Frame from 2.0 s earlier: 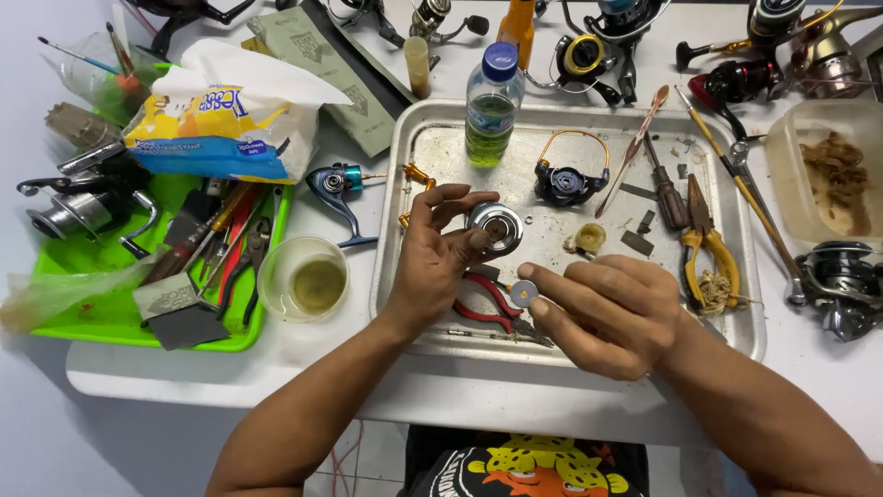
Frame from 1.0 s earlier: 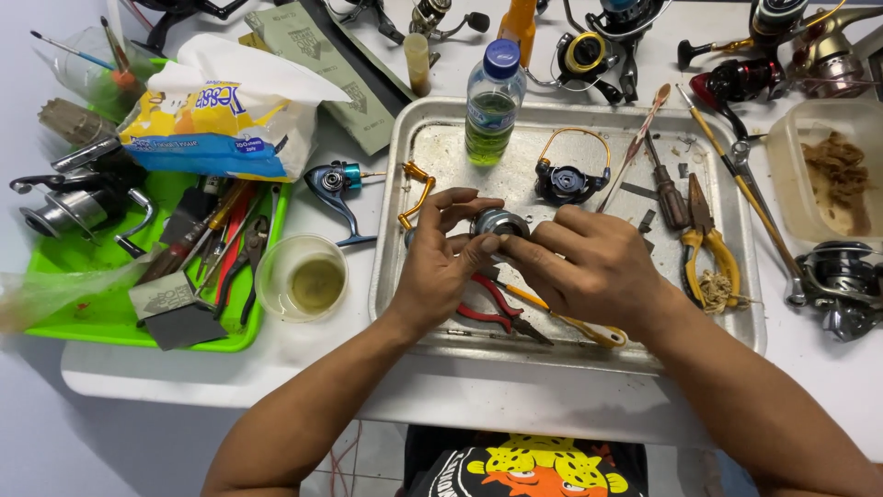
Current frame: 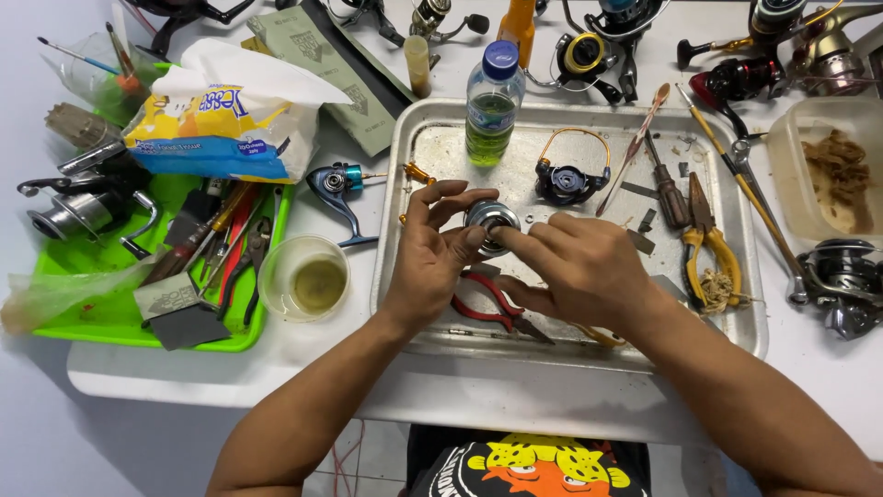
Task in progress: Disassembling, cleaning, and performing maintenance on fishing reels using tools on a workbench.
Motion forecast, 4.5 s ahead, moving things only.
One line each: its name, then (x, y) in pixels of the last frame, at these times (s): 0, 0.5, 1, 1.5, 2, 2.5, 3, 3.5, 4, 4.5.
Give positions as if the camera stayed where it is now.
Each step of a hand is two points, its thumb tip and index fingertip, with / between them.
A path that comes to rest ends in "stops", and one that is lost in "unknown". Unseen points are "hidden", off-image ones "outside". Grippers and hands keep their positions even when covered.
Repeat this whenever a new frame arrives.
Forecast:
silver-blue reel spool: (491, 228) (492, 228) (494, 229) (506, 239) (483, 212) (481, 208) (482, 212) (490, 216) (502, 226) (503, 228)
round metal washer: (500, 237) (498, 235) (497, 232) (507, 242) (485, 213) (483, 210) (483, 213) (490, 218) (505, 228) (506, 230)
small pink-handled brush: hidden hidden hidden hidden hidden (622, 271) (619, 270) (646, 235) (658, 225) (648, 233)
left hand: (480, 229)/(462, 186) (480, 229)/(464, 188) (484, 230)/(466, 186) (500, 261)/(483, 190) (482, 238)/(465, 186) (482, 232)/(461, 181) (483, 239)/(462, 184) (490, 242)/(471, 188) (501, 252)/(484, 198) (504, 253)/(485, 194)
right hand: (495, 272)/(499, 233) (494, 270)/(499, 231) (509, 265)/(523, 210) (503, 260)/(512, 212) (565, 252)/(578, 194) (644, 239)/(655, 237) (622, 286)/(641, 276) (650, 260)/(657, 229) (634, 231)/(628, 220) (624, 231)/(618, 225)

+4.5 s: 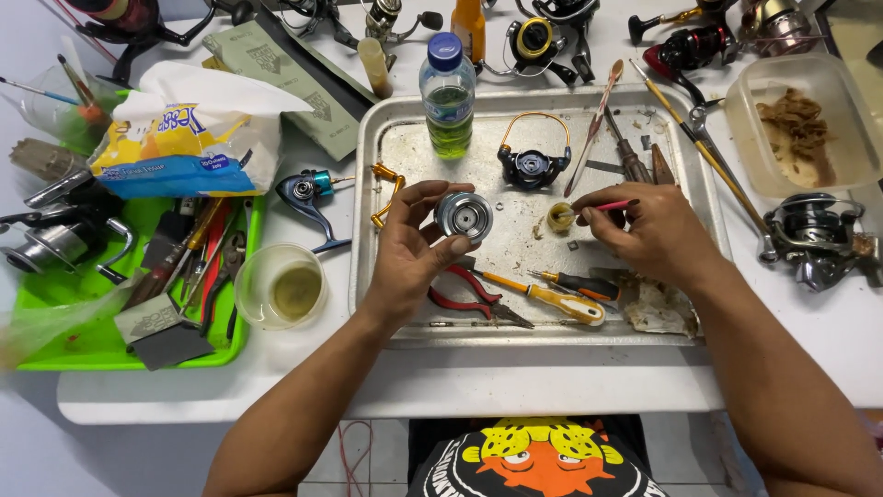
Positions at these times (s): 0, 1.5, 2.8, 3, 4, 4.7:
silver-blue reel spool: (464, 217) (514, 260) stops
small pink-handled brush: (607, 207) (608, 274) (593, 278) (597, 276) (606, 288) (592, 286)
left hand: (465, 241)/(443, 185) (519, 292)/(504, 234) stops
right hand: (586, 209)/(581, 204) (576, 274)/(565, 269) (565, 272)/(561, 272) (563, 275)/(558, 270) (579, 279)/(575, 286) (562, 277)/(569, 279)

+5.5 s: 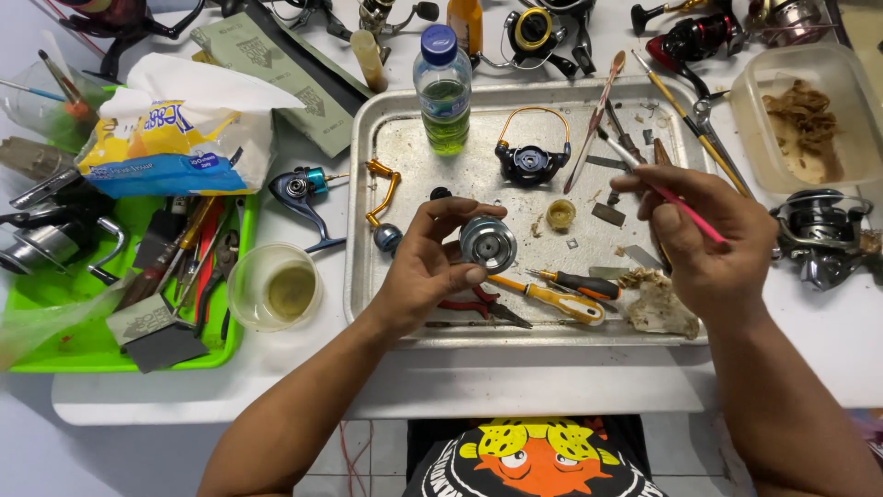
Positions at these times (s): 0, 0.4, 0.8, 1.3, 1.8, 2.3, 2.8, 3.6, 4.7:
silver-blue reel spool: (487, 244) (471, 231) (462, 224) (473, 232) (484, 241) (545, 167) (575, 103) (573, 120) (573, 120)
round metal washer: (488, 247) (474, 231) (464, 224) (476, 233) hidden hidden hidden hidden hidden
small pink-handled brush: (665, 192) (605, 181) (602, 208) (606, 228) stops
crumpled dirty tissue: (660, 305) (660, 305) (660, 305) (660, 305) (660, 305) (660, 305) (660, 305) (644, 303) (530, 295)
left hand: (483, 273)/(473, 212) (469, 259)/(456, 200) (459, 251)/(442, 194) (471, 259)/(456, 200) (490, 270)/(471, 208) (480, 271)/(459, 195) (440, 225)/(444, 248) (460, 241)/(469, 245) (527, 311)/(503, 333)
right hand: (658, 209)/(646, 174) (615, 215)/(600, 187) (605, 221)/(611, 206) (602, 245)/(614, 221) (562, 256)/(577, 194) (559, 200)/(557, 145) (572, 123)/(565, 83) (658, 319)/(655, 289) (529, 319)/(522, 285)

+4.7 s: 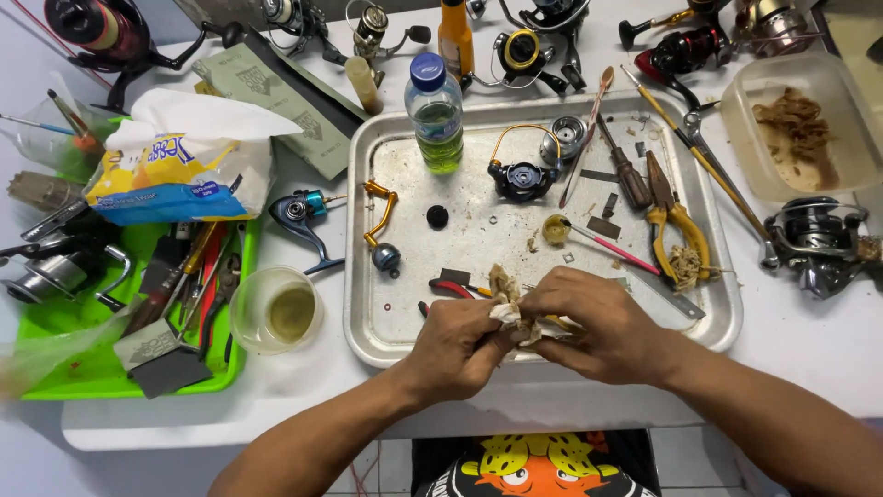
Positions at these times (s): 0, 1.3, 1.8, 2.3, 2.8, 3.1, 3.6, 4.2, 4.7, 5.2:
small pink-handled brush: (613, 248) (611, 258) (624, 260) (594, 245) stops
crumpled dirty tissue: (524, 316) (658, 333) (658, 333) hidden hidden hidden hidden hidden hidden hidden
gold reel crank handle with blue knob: (382, 218) (377, 191) (475, 233) (522, 288) (534, 301) (536, 312) stops
left hand: (522, 331)/(501, 353) (382, 221)/(391, 209) (468, 252)/(474, 230) (503, 312)/(514, 276) (515, 311)/(527, 304) (512, 316)/(527, 308) (509, 314)/(532, 303) (517, 317)/(531, 310) (517, 309)/(528, 305) (520, 316)/(527, 309)
right hand: (525, 339)/(516, 306) (589, 256)/(579, 240) (589, 244)/(583, 221) (548, 283)/(544, 268) (546, 295)/(542, 286) (547, 321)/(538, 309) (540, 317)/(540, 296) (551, 319)/(553, 299) stops

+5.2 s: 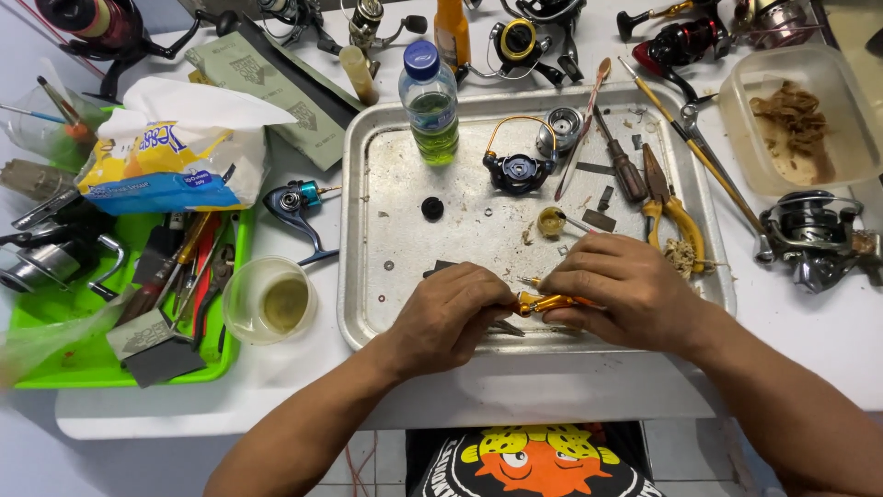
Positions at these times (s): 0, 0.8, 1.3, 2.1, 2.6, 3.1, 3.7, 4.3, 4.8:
gold reel crank handle with blue knob: (533, 302) (527, 316) (532, 294) (531, 301) (535, 263) (504, 311) (531, 291) (525, 305) (534, 311)
left hand: (512, 308)/(520, 301) (515, 313)/(520, 305) (510, 305)/(521, 296) (512, 303)/(520, 294) (515, 309)/(515, 266) (475, 285)/(473, 252) (501, 330)/(498, 310) (516, 374)/(515, 368) (523, 372)/(503, 366)
right hand: (540, 311)/(540, 291) (513, 344)/(533, 315) (531, 301)/(535, 286) (536, 308)/(539, 284) (563, 265)/(568, 256) (530, 332)/(540, 324) (579, 293)/(575, 287) (558, 288)/(565, 280) (570, 293)/(563, 292)

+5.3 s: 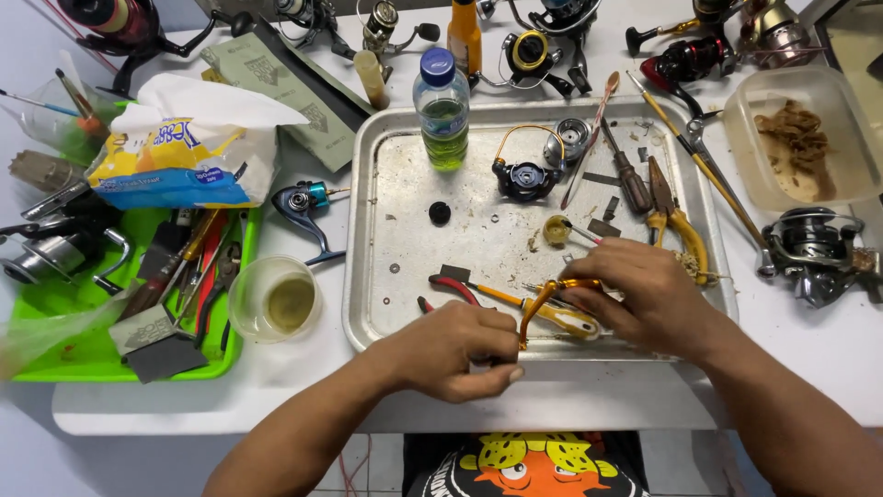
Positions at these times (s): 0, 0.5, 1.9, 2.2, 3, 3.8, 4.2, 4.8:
gold reel crank handle with blue knob: (531, 308) (530, 308) (504, 325) (535, 313) (537, 319) (529, 320) (533, 311) (541, 328)
left hand: (520, 371)/(500, 374) (518, 360)/(493, 370) (474, 294)/(459, 321) (520, 359)/(493, 370) (518, 358)/(489, 368) (519, 367)/(489, 379) (512, 330)/(484, 348) (519, 349)/(495, 360)
right hand: (565, 294)/(560, 282) (565, 293)/(551, 281) (529, 351)/(523, 335) (556, 294)/(551, 297) (553, 319)/(557, 299) (535, 306)/(541, 290) (547, 318)/(548, 302) (561, 337)/(561, 323)

